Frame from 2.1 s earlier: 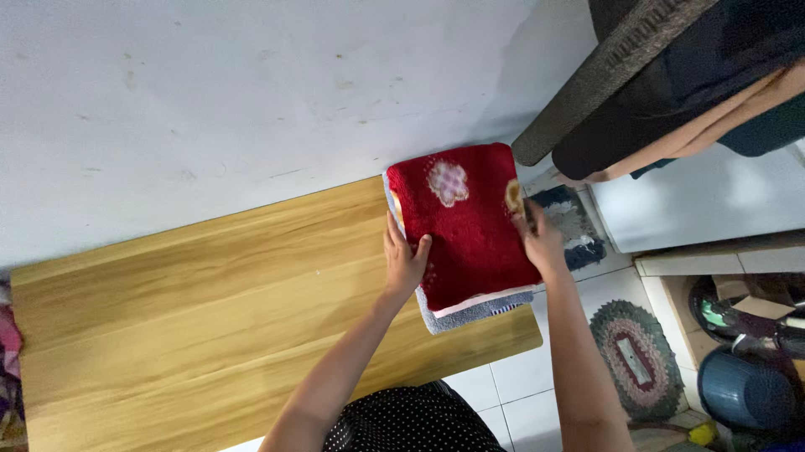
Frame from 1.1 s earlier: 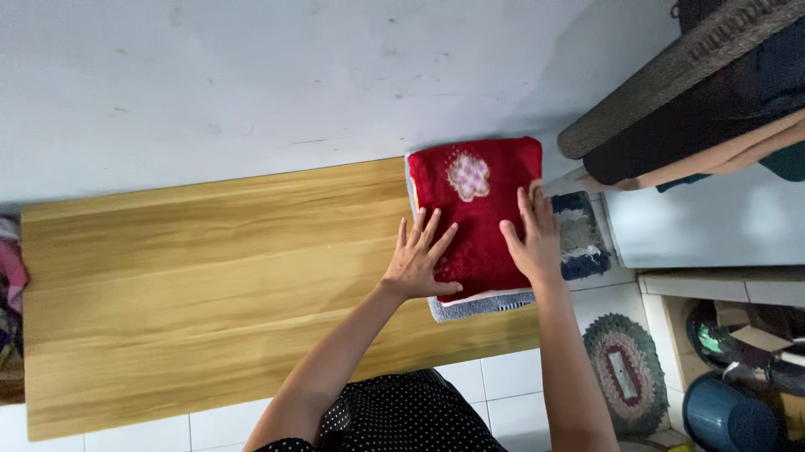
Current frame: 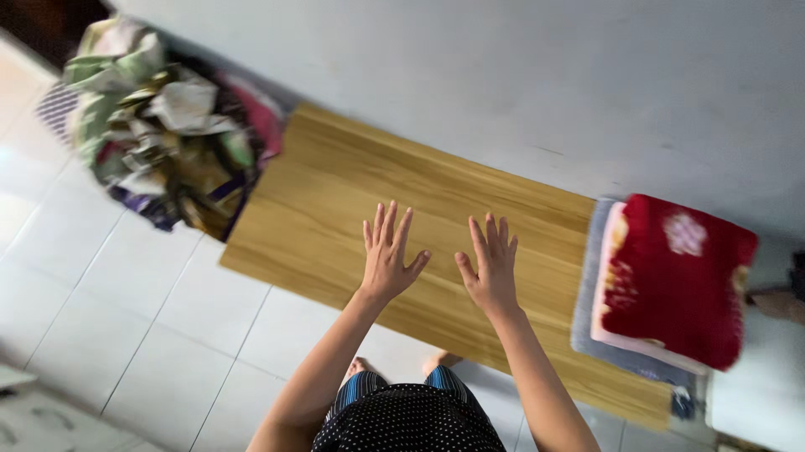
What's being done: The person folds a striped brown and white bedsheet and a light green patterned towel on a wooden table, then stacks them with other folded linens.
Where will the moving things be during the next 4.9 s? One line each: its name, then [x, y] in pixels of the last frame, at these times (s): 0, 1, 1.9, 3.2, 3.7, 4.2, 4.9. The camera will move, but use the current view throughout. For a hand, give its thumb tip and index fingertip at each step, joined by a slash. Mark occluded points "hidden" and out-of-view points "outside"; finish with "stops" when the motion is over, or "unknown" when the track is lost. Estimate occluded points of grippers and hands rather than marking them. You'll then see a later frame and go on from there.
brown and white striped bedsheet: [191, 169] [191, 169] [191, 169] [144, 138] [205, 137] [177, 82] [251, 75]
light green floral cloth: [111, 82] [111, 82] [111, 82] [111, 82] [22, 83] [18, 103] [20, 108]
left hand: [429, 253]/[407, 210] [186, 257]/[139, 232] [131, 172]/[97, 142] [101, 106]/[104, 108] [122, 111]/[94, 70] [97, 105]/[78, 78] [111, 112]/[102, 88]
right hand: [457, 254]/[472, 220] [228, 212]/[233, 178] [172, 153]/[180, 116] [183, 94]/[206, 84] [178, 102]/[211, 102] [144, 30]/[196, 36] outside

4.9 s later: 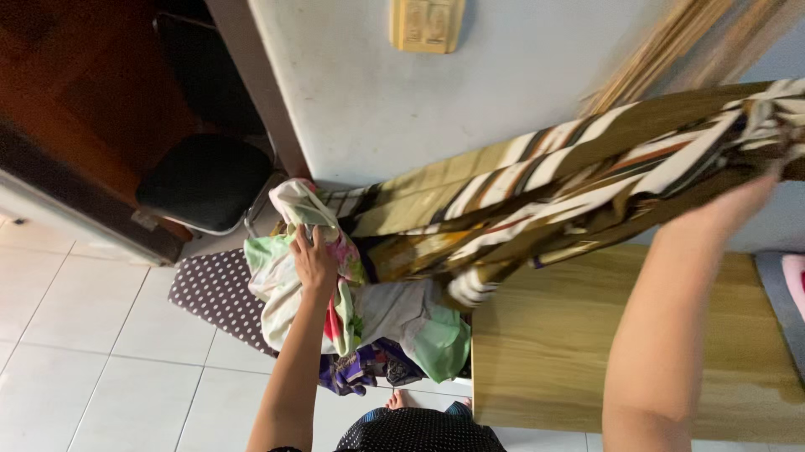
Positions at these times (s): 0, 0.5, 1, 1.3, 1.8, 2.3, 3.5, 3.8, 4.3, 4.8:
brown and white striped bedsheet: [566, 188] [629, 238] [726, 267] [723, 272] [723, 251] [645, 281] [631, 300] [636, 307] [616, 289] [583, 267]
light green floral cloth: [299, 270] [303, 259] [353, 267] stops
left hand: [325, 251]/[318, 228] [358, 241]/[345, 219] [426, 244]/[423, 219] [579, 250]/[581, 216] outside/[786, 283] [718, 261]/[727, 253] [710, 287]/[708, 232] [729, 278]/[734, 271] [713, 192]/[707, 194] [646, 158]/[634, 173]
right hand: [786, 132]/[753, 98] outside outside outside outside [795, 248]/[756, 241] [706, 266]/[695, 255] [710, 282]/[696, 276] [679, 262]/[663, 255] [633, 308]/[632, 296]

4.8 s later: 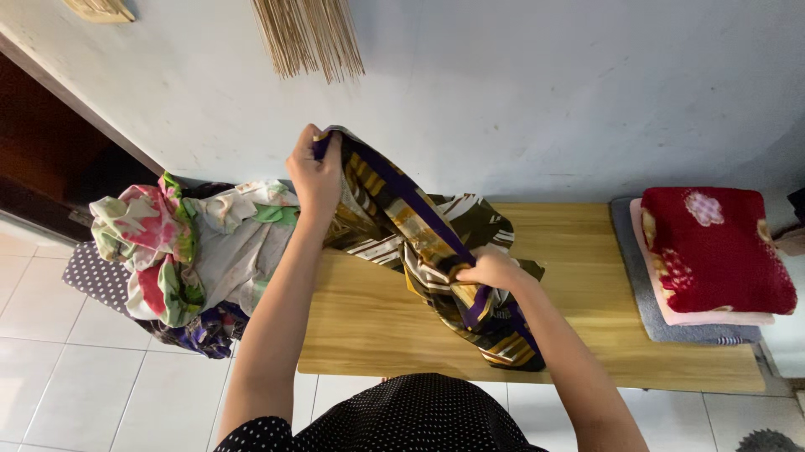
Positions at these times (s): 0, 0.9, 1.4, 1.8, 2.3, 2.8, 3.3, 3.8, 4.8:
brown and white striped bedsheet: [434, 245] [442, 246] [441, 258] [436, 263] [440, 265] [435, 151] [423, 191] [424, 241] [411, 240]
left hand: [333, 135]/[324, 149] [300, 199]/[293, 189] [231, 198]/[223, 185] [221, 194]/[233, 191] [304, 187]/[323, 185] [174, 11]/outside [120, 60]/[125, 21] [226, 170]/[235, 187] [457, 283]/[458, 275]
right hand: [460, 278]/[469, 267] [612, 221]/[626, 210] [641, 252]/[645, 248] [673, 209]/[676, 203] [602, 196]/[604, 191] outside outside [662, 118]/[647, 119] [469, 281]/[474, 265]

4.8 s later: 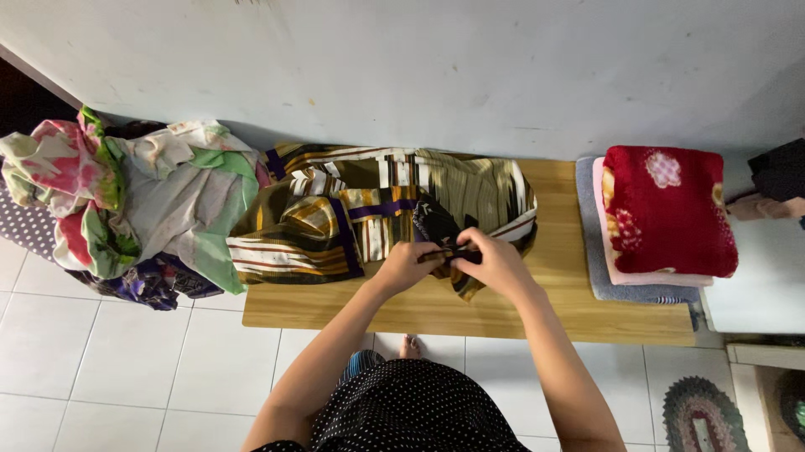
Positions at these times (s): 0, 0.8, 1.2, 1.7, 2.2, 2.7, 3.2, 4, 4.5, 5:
brown and white striped bedsheet: [390, 213] [396, 208] [386, 209] [353, 212] [362, 230] [385, 204] [416, 225] [393, 229] [386, 245] [381, 241]
left hand: [440, 263]/[441, 253] [412, 279]/[409, 246] [383, 254]/[386, 253] [267, 214]/[270, 217] [345, 249]/[352, 243] [336, 233]/[349, 228] [353, 219]/[365, 218] [369, 225]/[370, 225] [373, 242]/[374, 238] [380, 229]/[376, 223]
right hand: [453, 264]/[459, 245] [426, 265]/[424, 260] [428, 275]/[432, 257] [425, 298]/[425, 292] [466, 240]/[469, 237] [477, 179]/[470, 167] [578, 196]/[579, 185] [487, 302]/[493, 285] [486, 202]/[492, 206] [481, 260]/[479, 239]

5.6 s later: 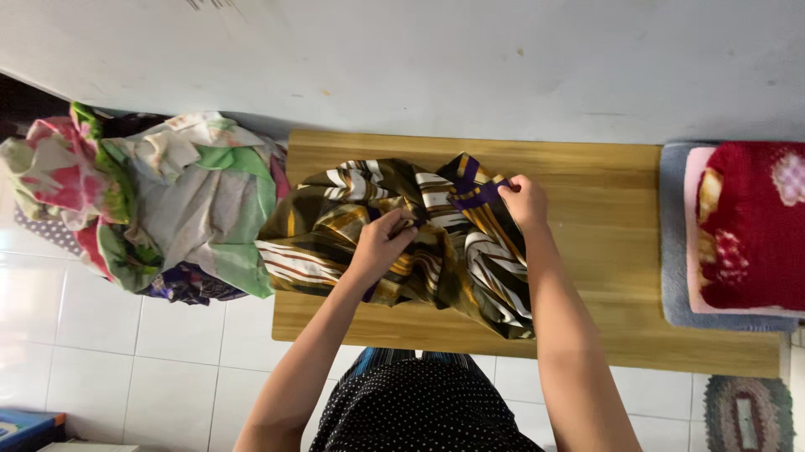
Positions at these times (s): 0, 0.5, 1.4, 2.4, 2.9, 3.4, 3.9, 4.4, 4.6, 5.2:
brown and white striped bedsheet: [402, 239] [400, 244] [405, 247] [411, 224] [393, 214] [407, 190] [449, 177] [451, 183] [465, 186] [397, 204]
left hand: [413, 230]/[410, 219] [443, 223]/[443, 218] [442, 217]/[438, 207] [271, 119]/[264, 134] [234, 121]/[231, 145] [210, 103]/[212, 121] outside unknown
right hand: [498, 186]/[507, 183] [466, 213]/[464, 208] [462, 226]/[469, 212] [536, 252]/[550, 241] [547, 260]/[538, 264] [658, 197]/[666, 185] outside unknown

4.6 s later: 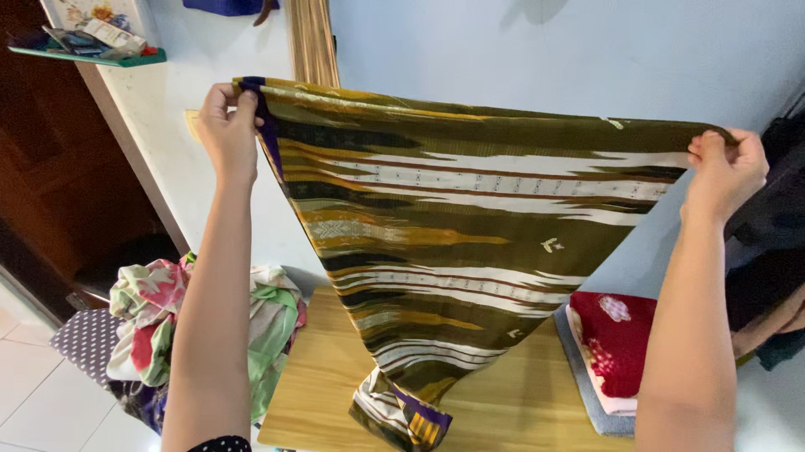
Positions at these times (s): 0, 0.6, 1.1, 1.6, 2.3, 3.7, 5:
brown and white striped bedsheet: [447, 232] [419, 244] [301, 294] [149, 400] outside outside outside
left hand: [250, 94]/[252, 100] [171, 162]/[170, 172] outside outside outside outside [70, 423]/[78, 398]
right hand: [712, 139]/[712, 134] [617, 150]/[620, 146] [448, 171]/[447, 170] [296, 196]/[295, 196] [208, 250]/[205, 251] [150, 344]/[150, 348] [96, 424]/[107, 410]

